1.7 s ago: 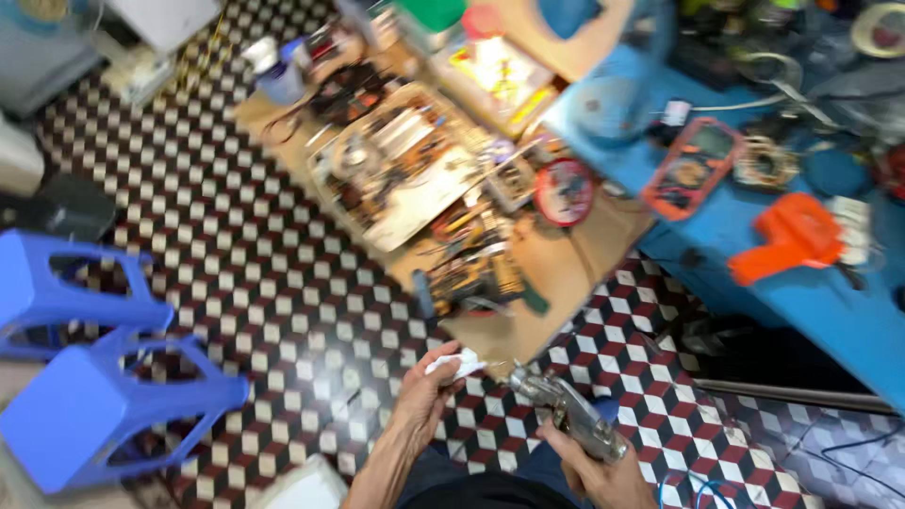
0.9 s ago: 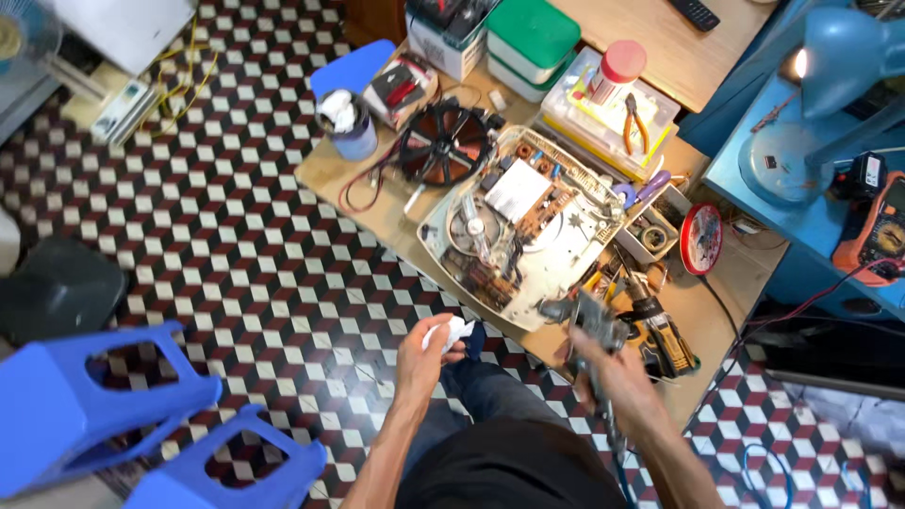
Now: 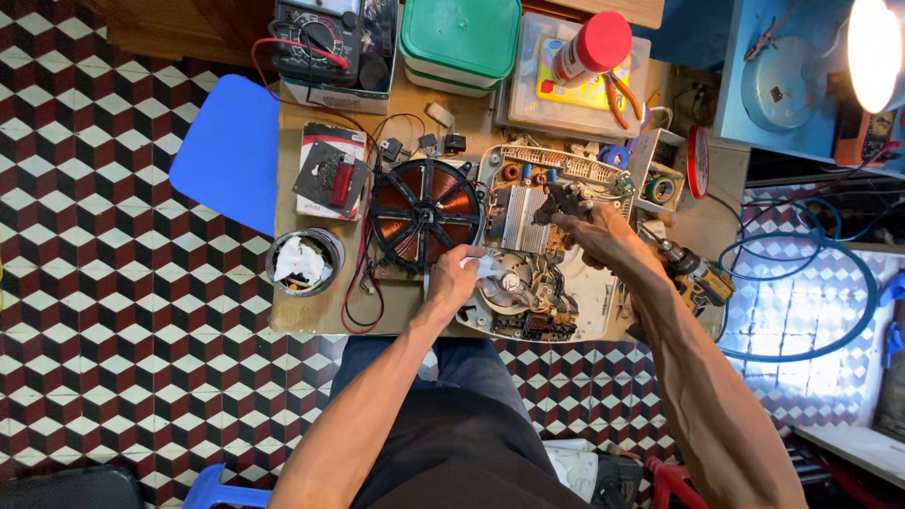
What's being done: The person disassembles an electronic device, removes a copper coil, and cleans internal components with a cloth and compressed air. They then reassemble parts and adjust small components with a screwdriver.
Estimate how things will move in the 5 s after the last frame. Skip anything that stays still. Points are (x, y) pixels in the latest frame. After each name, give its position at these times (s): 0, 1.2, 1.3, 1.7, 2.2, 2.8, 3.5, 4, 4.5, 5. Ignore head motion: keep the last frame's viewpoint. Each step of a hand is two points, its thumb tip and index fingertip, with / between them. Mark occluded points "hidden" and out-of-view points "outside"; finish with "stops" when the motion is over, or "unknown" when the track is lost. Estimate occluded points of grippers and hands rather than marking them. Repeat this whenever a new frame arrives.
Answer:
metal air spray gun with blue hose: (568, 206) (585, 284) (587, 288) (584, 283) (587, 276) (588, 280) (560, 258) (585, 236) (586, 246) (558, 174)
white tissue cloth: (482, 264) (475, 266) (479, 266) (510, 203) (512, 198) (519, 229) (521, 224) (529, 217) (524, 249) (488, 196)
left hand: (474, 261)/(481, 255) (469, 254)/(470, 251) (474, 255)/(475, 252) (509, 199)/(506, 193) (517, 200)/(515, 192) (517, 233)/(520, 226) (528, 228)/(527, 221) (538, 219)/(537, 212) (526, 245)/(528, 237) (490, 191)/(486, 187)
right hand: (556, 218)/(572, 237) (581, 295)/(576, 296) (581, 299)/(575, 302) (577, 292)/(566, 307) (580, 280)/(569, 295) (578, 285)/(568, 292) (560, 262)/(557, 271) (579, 240)/(571, 259) (582, 251)/(571, 275) (552, 182)/(545, 196)

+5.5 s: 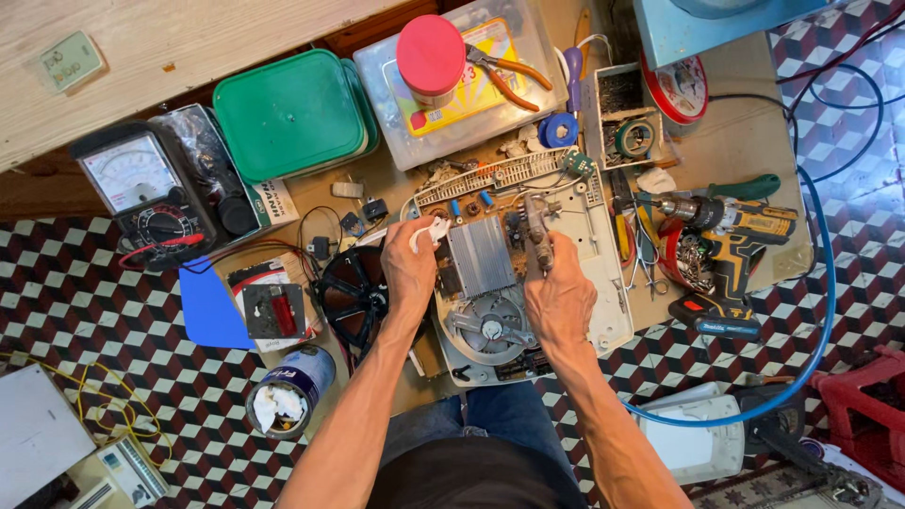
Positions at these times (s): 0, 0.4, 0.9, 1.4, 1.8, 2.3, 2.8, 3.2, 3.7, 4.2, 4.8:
metal air spray gun with blue hose: (536, 232) (541, 196) (469, 221) (484, 318) (497, 360) (528, 412) (532, 410) (513, 408) (548, 401) (547, 352) (587, 350)
white tissue cloth: (431, 232) (431, 225) (419, 225) (416, 283) (425, 318) (445, 339) (451, 338) (449, 338) (452, 338) (448, 338) (445, 333)
left hand: (425, 233)/(432, 222) (421, 226)/(427, 213) (410, 223)/(412, 209) (405, 285)/(417, 267) (415, 321)/(427, 305) (439, 336)/(447, 324) (442, 336)/(451, 325) (446, 333)/(454, 322) (447, 334)/(455, 322) (443, 334)/(451, 324) (441, 329)/(449, 320)
right hand: (532, 256)/(540, 233) (536, 216)/(546, 202) (469, 233)/(473, 213) (491, 326)/(499, 316) (496, 369)/(501, 351) (523, 420)/(536, 410) (515, 422)/(528, 409) (513, 412)/(525, 403) (539, 409)/(551, 384) (540, 362)/(548, 345) (577, 362)/(585, 348)

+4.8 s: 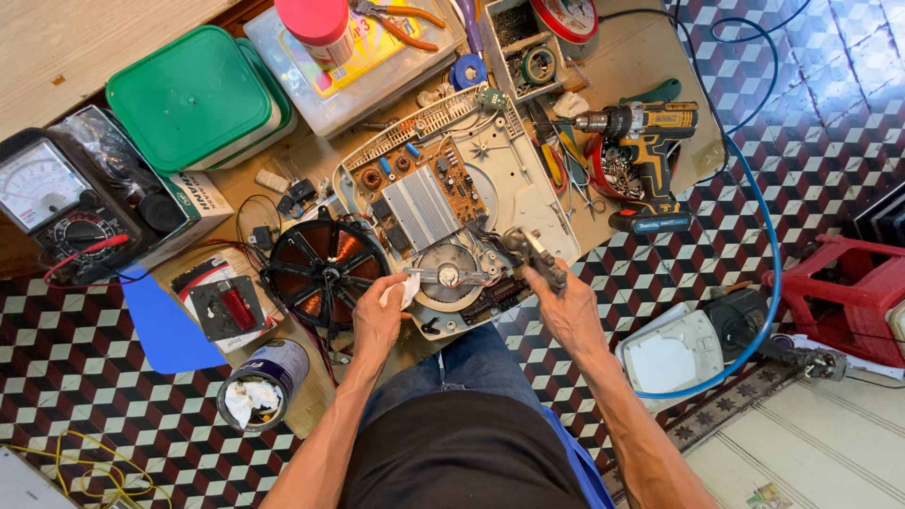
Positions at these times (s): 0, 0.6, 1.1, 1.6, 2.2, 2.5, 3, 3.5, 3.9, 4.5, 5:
metal air spray gun with blue hose: (533, 257) (546, 224) (521, 194) (458, 247) (794, 104) (691, 65) (667, 55) stops
white tissue cloth: (404, 290) (419, 280) (413, 282) (414, 290) (415, 301) (448, 305) (513, 276) (504, 304) (515, 290) (517, 328) (522, 299)
steel forceps: (581, 194) (581, 194) (581, 194) (581, 194) (581, 194) (581, 194) (581, 194) (598, 187) (640, 250) (556, 298) (525, 290)
left hand: (399, 285)/(407, 277) (409, 278)/(416, 268) (404, 280)/(411, 271) (407, 286)/(413, 277) (408, 296)/(412, 285) (444, 307)/(441, 297) (508, 280)/(499, 265) (496, 306)/(491, 288) (503, 296)/(504, 272) (526, 331)/(532, 314) (520, 301)/(530, 310)
right hand: (529, 275)/(536, 264) (540, 241)/(547, 234) (515, 211)/(525, 213) (462, 260)/(464, 242) (793, 101)/(782, 125) (708, 35)/(723, 73) (620, 167)/(614, 170) (597, 207)/(608, 209) (624, 268)/(610, 264) (533, 317)/(530, 317) (523, 292)/(529, 287)

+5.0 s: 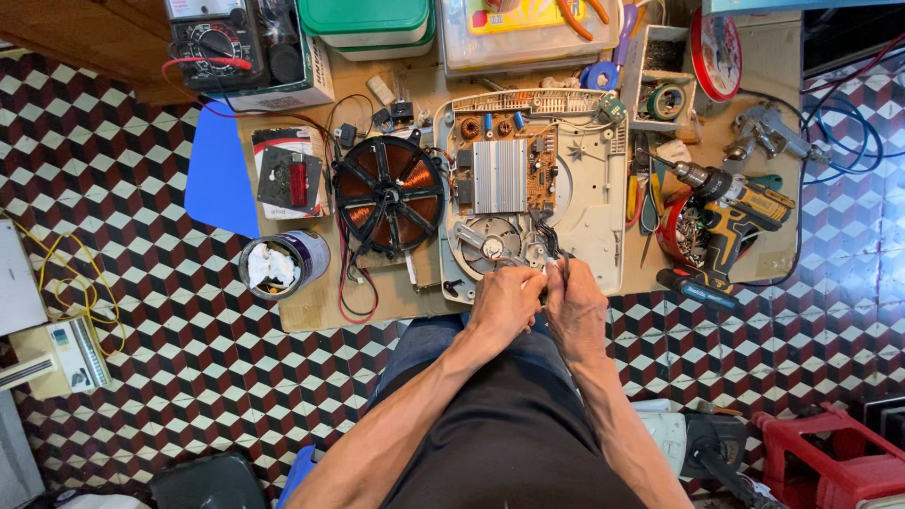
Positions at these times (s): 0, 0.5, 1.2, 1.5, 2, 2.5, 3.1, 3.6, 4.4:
white tissue cloth: (546, 276) (517, 261) (535, 266) (521, 265) (523, 268) (519, 269) (505, 264) (545, 258) (600, 232)
steel forceps: (553, 269) (541, 272) (544, 285) (544, 299) (597, 289) (604, 261) (646, 256) (581, 234) hidden
left hand: (544, 275)/(546, 291) (508, 276)/(510, 261) (530, 262)/(542, 256) (523, 257)/(534, 256) (527, 285)/(530, 257) (505, 267)/(518, 248) (502, 272)/(499, 241) (561, 274)/(546, 248) (586, 203)/(587, 203)
right hand: (551, 267)/(559, 267) (516, 266)/(513, 261) (547, 294)/(537, 293) (584, 300)/(553, 307) (562, 306)/(562, 302) (570, 274)/(582, 267) (633, 278)/(650, 268) (586, 258)/(595, 254) (659, 220)/(647, 216)

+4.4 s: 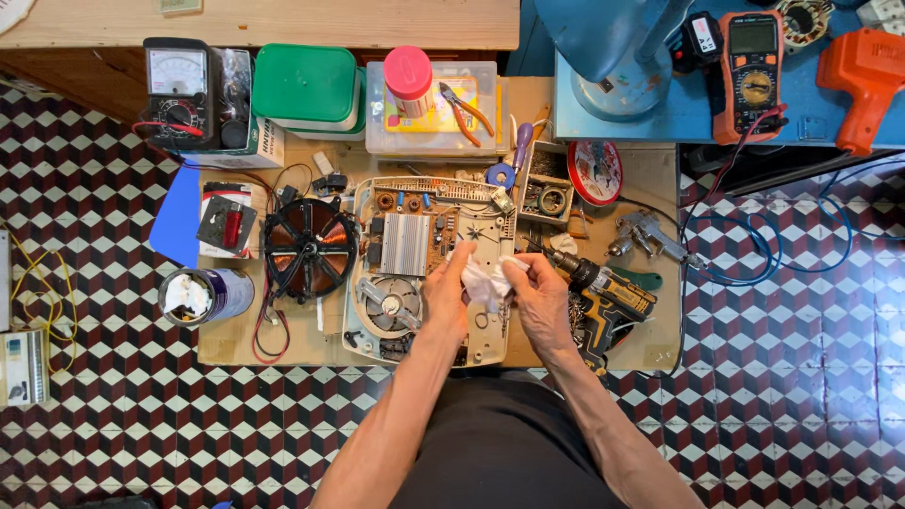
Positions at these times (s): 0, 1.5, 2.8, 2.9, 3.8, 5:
white tissue cloth: (488, 281) (468, 163) stops
small white tissue wad: hidden (434, 285) (469, 302) (448, 301) (432, 312) (426, 282)
steel forceps: hidden (482, 289) (483, 344) (468, 350) (464, 344) (414, 311)
left hand: (465, 250)/(472, 253) (428, 283)/(431, 275) (464, 310)/(468, 298) (451, 311)/(452, 297) (431, 318)/(423, 301) (367, 294)/(370, 276)
right hand: (508, 266)/(506, 264) (493, 301)/(497, 294) (485, 372)/(486, 357) (484, 377)/(477, 358) (463, 386)/(490, 362) (397, 329)/(431, 302)

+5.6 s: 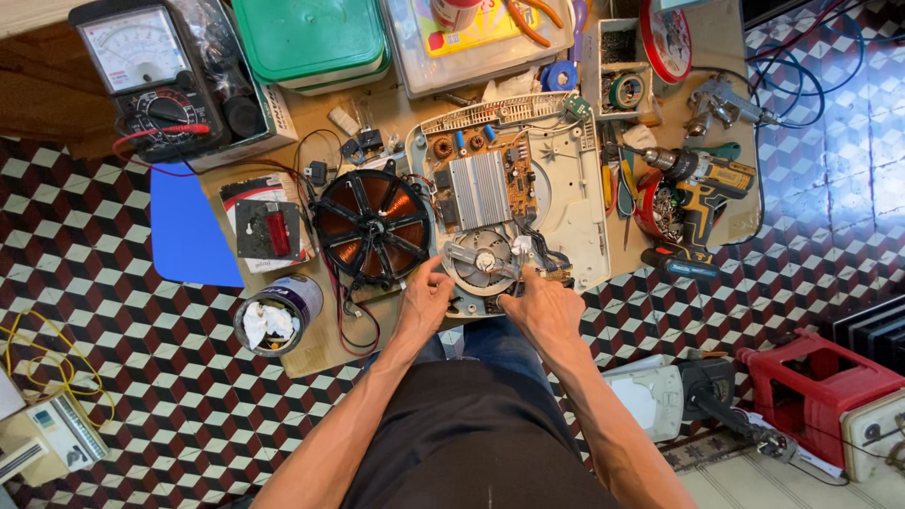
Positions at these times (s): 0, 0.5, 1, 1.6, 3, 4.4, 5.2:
small white tissue wad: (523, 246) (510, 243) (506, 251) (509, 244) (517, 241) (506, 230) (502, 231)
steel forceps: (519, 277) (505, 272) (503, 279) (503, 271) (523, 262) (516, 262) (511, 260)
left hand: (450, 283)/(439, 256) (455, 293)/(439, 255) (454, 293)/(438, 255) (454, 297)/(437, 255) (459, 299)/(443, 256) (463, 301)/(439, 257) (465, 301)/(439, 255)
right hand: (504, 297)/(525, 280) (484, 286)/(512, 267) (486, 299)/(511, 274) (483, 290)/(510, 267) (527, 284)/(532, 271) (511, 295)/(522, 255) (507, 284)/(521, 261)

